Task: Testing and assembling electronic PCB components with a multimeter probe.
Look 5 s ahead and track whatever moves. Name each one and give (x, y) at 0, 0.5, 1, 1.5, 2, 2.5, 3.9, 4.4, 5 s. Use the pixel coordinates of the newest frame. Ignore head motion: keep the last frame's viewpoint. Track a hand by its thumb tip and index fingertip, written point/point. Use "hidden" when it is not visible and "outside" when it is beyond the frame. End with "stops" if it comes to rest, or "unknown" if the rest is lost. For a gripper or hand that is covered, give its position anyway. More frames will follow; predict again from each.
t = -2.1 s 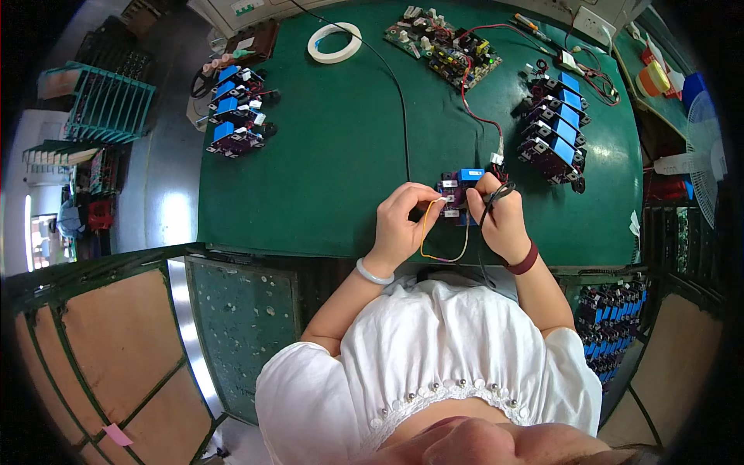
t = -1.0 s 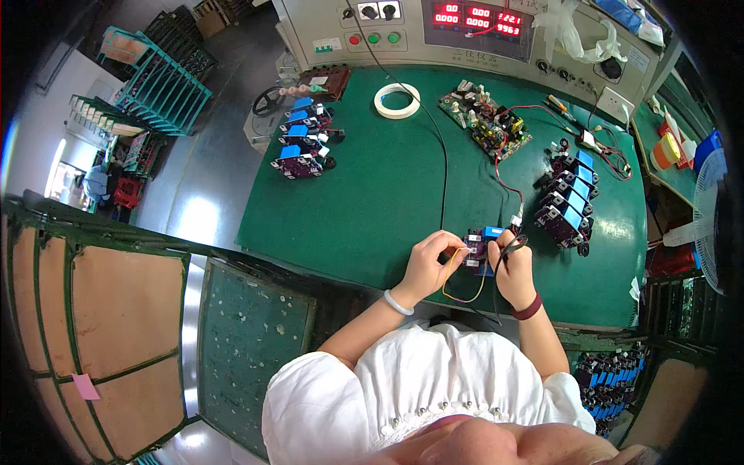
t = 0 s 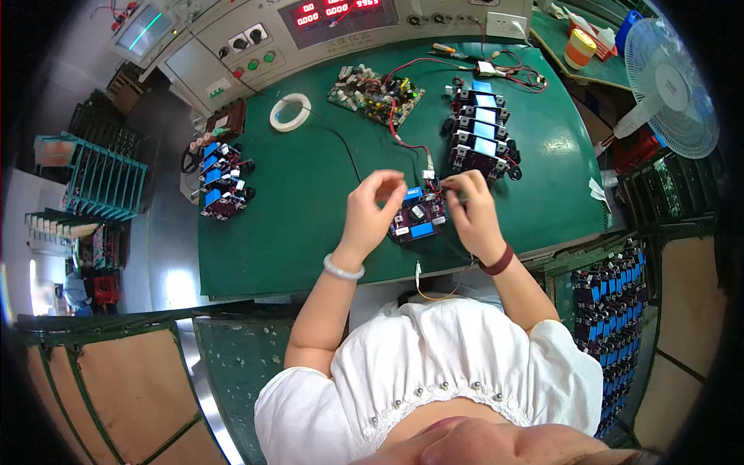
purple circuit board with blue capacitors: (418, 215) (414, 213) (410, 220) (421, 209) (471, 175) (469, 169) stops
purple circuit board with blue capacitors: (223, 202) (223, 202) (223, 202) (223, 202) (223, 202) (223, 202) (400, 208) (399, 214) (403, 213)
gray test probe with black cable: (458, 198) (428, 195) (431, 242) (436, 230) (481, 206) (494, 211) (453, 258) (452, 228) (443, 212)
yellow test lead with white clip: (435, 298) (432, 294) (424, 285) (431, 292) (449, 285) (462, 282) hidden hidden hidden
red power cable with white connector: (413, 146) (392, 130) (382, 149) (399, 148) (399, 148) (399, 148) (399, 148) (385, 141) (390, 145)
left hand: (405, 189)/(401, 179) (428, 151)/(416, 137) (391, 179)/(388, 168) (415, 244)/(410, 194) (443, 179)/(444, 168) (268, 188)/(247, 175) (412, 235)/(406, 221) (420, 172)/(428, 163) (404, 180)/(413, 174)
right hand: (452, 194)/(449, 184) (427, 191)/(436, 185) (428, 244)/(417, 205) (432, 231)/(439, 195) (478, 203)/(491, 188) (488, 200)/(508, 186) (441, 253)/(433, 240) (446, 228)/(444, 203) (431, 210)/(438, 191)

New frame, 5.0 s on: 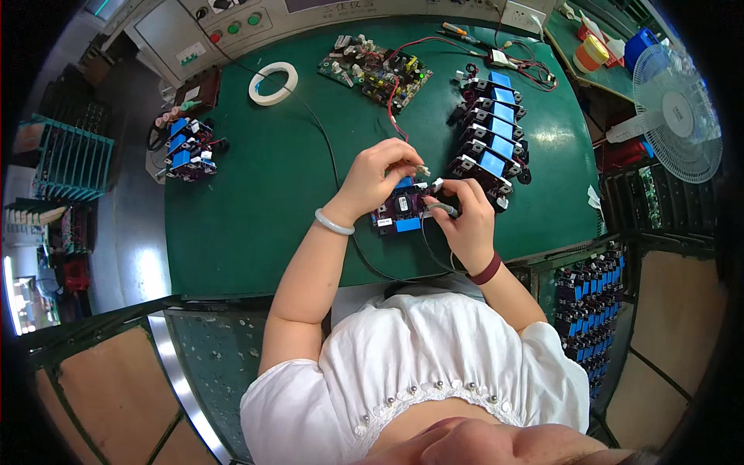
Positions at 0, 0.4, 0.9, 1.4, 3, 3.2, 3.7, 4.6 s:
gray test probe with black cable: (446, 209) (449, 203) (442, 180) (430, 178) (445, 176) (447, 173) (435, 172) (524, 216)
yellow test lead with white clip: hidden (442, 254) (434, 266) (430, 268) (430, 266) (430, 268) (435, 263) (431, 281)
red power cable with white connector: (399, 131) (384, 124) (368, 112) (359, 112) (366, 121) (370, 119) (378, 119) (399, 126)
left hand: (406, 170)/(417, 164) (404, 159)/(413, 152) (394, 154)/(399, 150) (375, 151)/(383, 147) (390, 164)/(393, 160) (390, 166)/(393, 161) (390, 165)/(398, 157) (370, 320)/(374, 315)
right hand: (433, 205)/(444, 186) (425, 195)/(430, 176) (413, 181)/(420, 175) (407, 184)/(412, 175) (409, 175)/(418, 170) (409, 175)/(419, 169) (413, 174)/(423, 167) (545, 187)/(511, 187)

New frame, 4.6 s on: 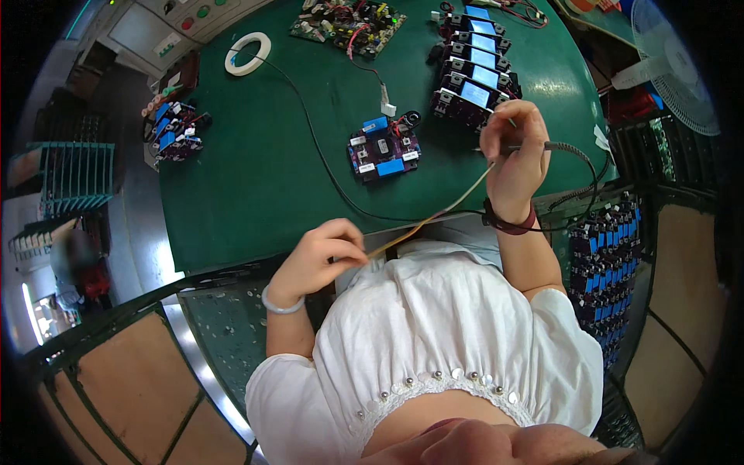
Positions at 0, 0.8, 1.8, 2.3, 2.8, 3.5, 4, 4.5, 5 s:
gray test probe with black cable: (517, 148) (453, 139) (448, 136) (456, 137) (461, 136) (459, 140) (460, 135) (461, 141) (406, 159)
yellow test lead with white clip: (420, 226) (381, 206) (372, 198) (389, 191) (386, 202) (394, 202) (396, 198) (398, 201) (360, 205)
left hand: (364, 275)/(366, 269) (349, 160)/(340, 158) (352, 162)/(346, 159) (363, 166)/(360, 162) (354, 166)/(355, 160) (364, 166)/(362, 160) (366, 162)/(362, 158) (367, 164)/(362, 159) (364, 164)/(356, 158)
right hand: (537, 114)/(499, 117) (464, 112)/(432, 135) (421, 132)/(422, 133) (430, 131)/(427, 135) (438, 124)/(438, 140) (441, 128)/(441, 142) (439, 125)/(440, 141) (449, 130)/(446, 139) (391, 165)/(395, 156)

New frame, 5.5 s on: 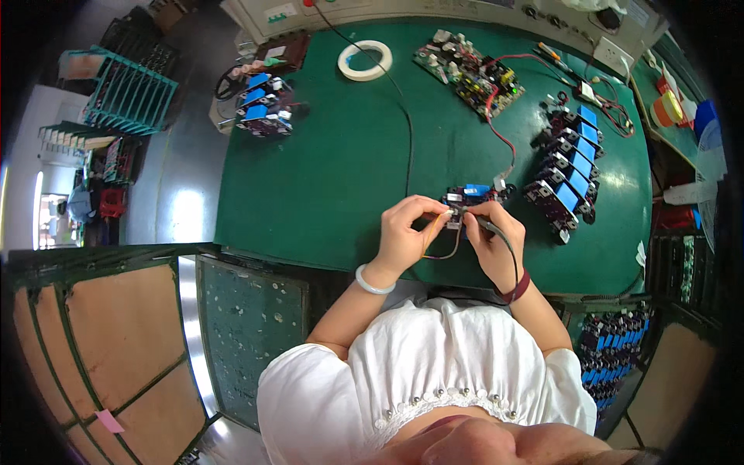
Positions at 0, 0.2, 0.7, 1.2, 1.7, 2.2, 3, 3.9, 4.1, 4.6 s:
purple circuit board with blue capacitors: (472, 208) (474, 208) (472, 213) (469, 211) (472, 214) (471, 215) (475, 215) (483, 217) (474, 216) (513, 238)
gray test probe with black cable: (484, 223) (485, 223) (499, 225) (497, 224) (501, 222) (499, 215) (491, 197) (508, 247) (483, 225) (524, 259)
yellow test lead with white clip: (431, 257) (433, 257) (437, 252) (432, 260) (438, 265) (438, 261) (492, 277) (479, 291) hidden hidden
red power cable with white connector: (503, 139) (503, 139) (503, 139) (503, 139) (503, 139) (503, 139) (495, 133) (483, 147) stops
left hand: (448, 216)/(443, 211) (451, 217)/(445, 211) (451, 217)/(445, 211) (447, 216)/(443, 210) (450, 216)/(444, 212) (450, 212)/(445, 207) (490, 154)/(484, 146) (432, 165)/(437, 146) (460, 235)/(471, 188) (498, 253)/(512, 206)
right hand: (468, 220)/(474, 216) (470, 219)/(475, 216) (485, 216)/(490, 219) (480, 213)/(485, 224) (482, 213)/(486, 223) (478, 208)/(484, 215) (476, 200)/(497, 178) (499, 239)/(508, 213) (478, 233)/(485, 196) (515, 261)/(541, 235)

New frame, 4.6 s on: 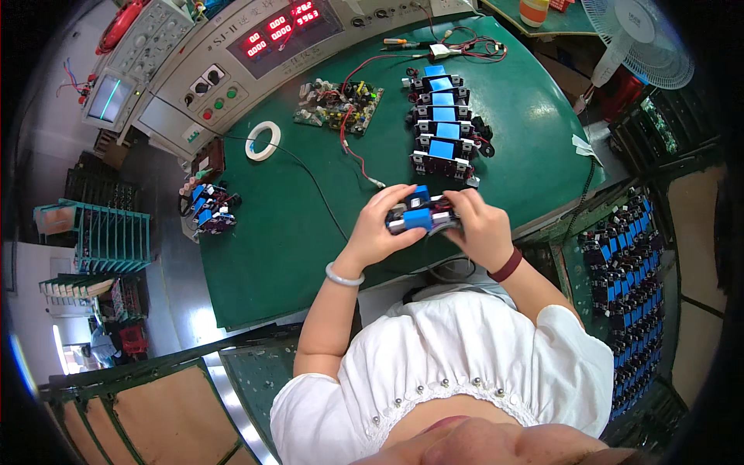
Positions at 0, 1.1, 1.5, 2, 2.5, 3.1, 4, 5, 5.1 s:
purple circuit board with blue capacitors: (420, 214) (444, 172) (450, 146) stops
purple circuit board with blue capacitors: (215, 220) (215, 220) (215, 220) (215, 220) (222, 220) (250, 251) (282, 282) (400, 214) (400, 213)
pair of purple circuit boards with blue capacitors: (209, 200) (209, 200) (209, 200) (209, 200) (218, 197) (243, 229) (247, 241) stops
gray test probe with black cable: (449, 226) (469, 193) (476, 160) (510, 218) (471, 245) (455, 250) (453, 259) (438, 226) (436, 229)
left hand: (421, 234)/(412, 190) (447, 188)/(415, 146) (454, 164)/(418, 124) (338, 165)/(301, 146) (231, 232)/(224, 182) (259, 258)/(253, 220) (294, 301)/(284, 292) (372, 190)/(378, 173) (370, 188)/(373, 177)
right hand: (444, 231)/(449, 197) (461, 194)/(478, 164) (465, 166)/(479, 145) (485, 198)/(498, 175) (450, 228)/(450, 217) (441, 236)/(433, 226) (435, 246)/(427, 238) (438, 219)/(421, 207) (441, 221)/(422, 210)

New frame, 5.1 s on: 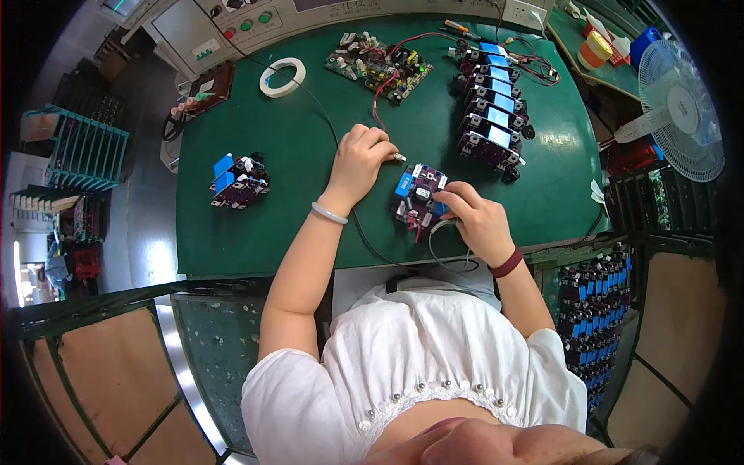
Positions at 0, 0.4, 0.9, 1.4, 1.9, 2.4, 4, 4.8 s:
purple circuit board with blue capacitors: (421, 195) (411, 186) (411, 187) (412, 185) (412, 186) (409, 185) (415, 180) (415, 180)
gray test probe with black cable: (449, 222) (439, 222) (434, 215) (438, 209) (439, 208) (433, 197) (485, 176) (476, 180)
yellow test lead with white clip: hidden hidden hidden hidden hidden hidden (429, 260) (410, 226)
red power cable with white connector: (378, 119) (385, 120) (386, 123) (392, 129) (394, 129) (389, 130) stops
left hand: (389, 158)/(396, 148) (384, 154)/(391, 148) (385, 154)/(395, 149) (390, 164)/(401, 163) (391, 165)/(404, 162) (391, 164)/(401, 163) (377, 279)/(391, 278) (383, 192)/(385, 186)
right hand: (454, 215)/(441, 199) (429, 212)/(428, 189) (433, 202)/(425, 197) (424, 190)/(433, 188) (425, 189)/(431, 184) (418, 182)/(418, 173) (480, 177)/(471, 165) (466, 173)/(454, 167)

